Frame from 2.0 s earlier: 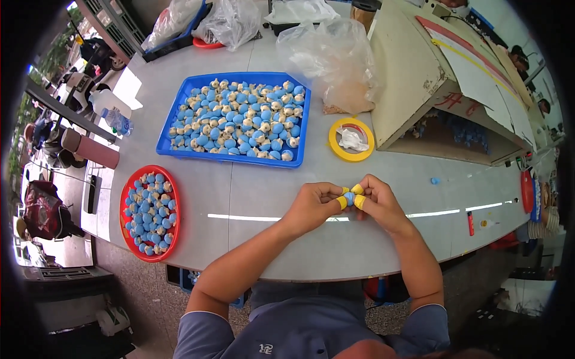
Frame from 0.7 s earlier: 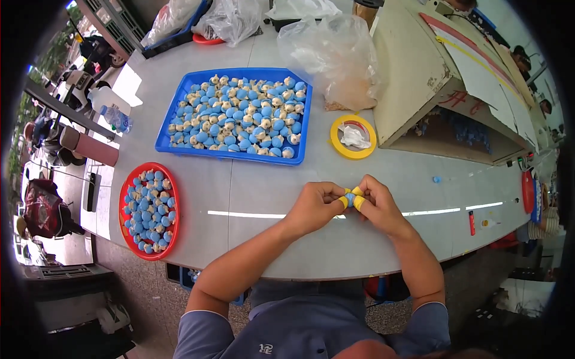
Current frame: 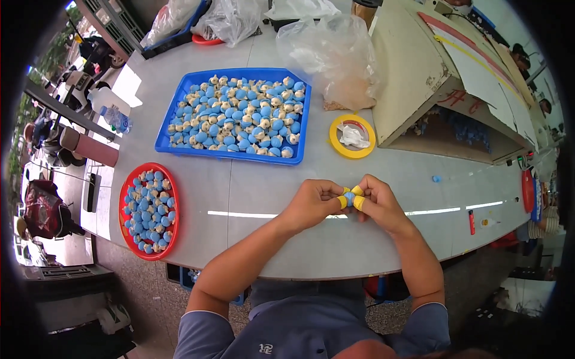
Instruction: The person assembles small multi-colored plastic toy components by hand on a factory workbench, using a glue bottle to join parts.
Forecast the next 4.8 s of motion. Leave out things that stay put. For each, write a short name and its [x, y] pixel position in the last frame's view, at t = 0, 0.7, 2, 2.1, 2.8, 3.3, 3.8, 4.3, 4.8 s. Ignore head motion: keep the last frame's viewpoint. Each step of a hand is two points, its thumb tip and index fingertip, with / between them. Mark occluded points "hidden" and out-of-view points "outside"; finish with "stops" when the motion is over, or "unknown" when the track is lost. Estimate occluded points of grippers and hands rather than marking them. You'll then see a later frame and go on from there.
left hand: [345, 200]/[349, 196] [344, 203]/[347, 196] [343, 201]/[346, 197] [343, 202]/[346, 197] [344, 201]/[347, 197] [341, 192]/[347, 190] [342, 186]/[345, 182] [344, 188]/[351, 183] [349, 201]/[358, 191]
right hand: [357, 199]/[359, 196] [356, 202]/[359, 197] [356, 202]/[359, 197] [356, 201]/[359, 197] [357, 201]/[360, 197] [358, 192]/[357, 197] [355, 194]/[359, 188] [348, 203]/[360, 191] [346, 206]/[367, 195]

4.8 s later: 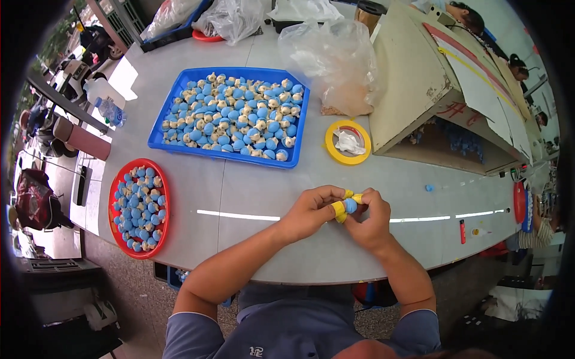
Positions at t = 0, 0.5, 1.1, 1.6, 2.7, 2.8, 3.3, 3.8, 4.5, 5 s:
blue-capped toy head: [349, 206] [350, 208] [353, 201] [291, 192] hidden hidden hidden hidden hidden hidden
blue and cream toy head: hidden hidden hidden hidden hidden hidden [392, 171] [339, 205] [333, 206] [335, 210]
left hand: [343, 207]/[352, 197] [341, 207]/[352, 196] [348, 202]/[353, 186] [281, 178]/[288, 166] [329, 194]/[327, 193] [327, 196]/[326, 196] [335, 198]/[335, 189] [337, 203]/[341, 199] [331, 206]/[332, 199] [331, 211]/[333, 201]
right hand: [339, 212]/[361, 202] [339, 213]/[363, 206] [344, 208]/[357, 198] [343, 205]/[353, 191] [416, 158]/[419, 147] [413, 150]/[419, 138] [392, 176]/[399, 165] [352, 211]/[352, 201] [466, 237]/[482, 239] [469, 220]/[474, 218]

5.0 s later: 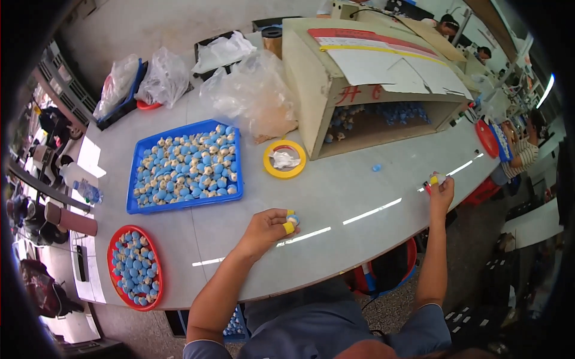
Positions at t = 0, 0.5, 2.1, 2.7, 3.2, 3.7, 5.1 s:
small white glue bottle: [438, 179] [317, 215] [316, 224] [316, 224] [316, 223] [319, 222] [317, 239]
left hand: [288, 223]/[289, 214] [294, 228]/[298, 219] [293, 229]/[297, 220] [294, 226]/[296, 218] [294, 226]/[296, 219] [294, 229]/[297, 221] [295, 234]/[298, 217]
right hand: [431, 178]/[436, 174] [315, 222]/[316, 208] [313, 228]/[314, 218] [313, 231]/[313, 220] [314, 227]/[315, 219] [314, 227]/[316, 216] [316, 244]/[314, 232]

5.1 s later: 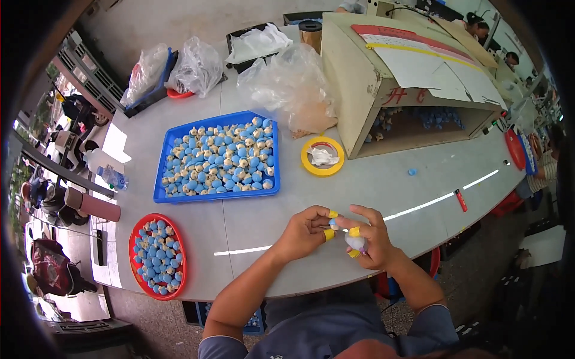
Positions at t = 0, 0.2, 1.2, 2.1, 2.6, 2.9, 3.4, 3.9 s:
small blue plastic cap: [411, 171] [411, 171] [411, 171] [412, 173] [361, 213] [356, 204] [344, 205] [331, 211]
small white glue bottle: [355, 241] [353, 243] [472, 189] stops
left hand: [330, 232]/[335, 215] [332, 234]/[336, 216] [332, 225]/[331, 212] [330, 221]/[328, 210] [332, 223]/[333, 210] [333, 222]/[333, 211] [332, 222]/[334, 208] [326, 213]/[332, 205]
right hand: [350, 244]/[350, 232] [350, 244]/[349, 231] [469, 183]/[475, 182] [419, 178]/[419, 168] [369, 210]/[365, 205] [368, 201]/[362, 197] [355, 210]/[348, 194] [342, 215]/[338, 200]

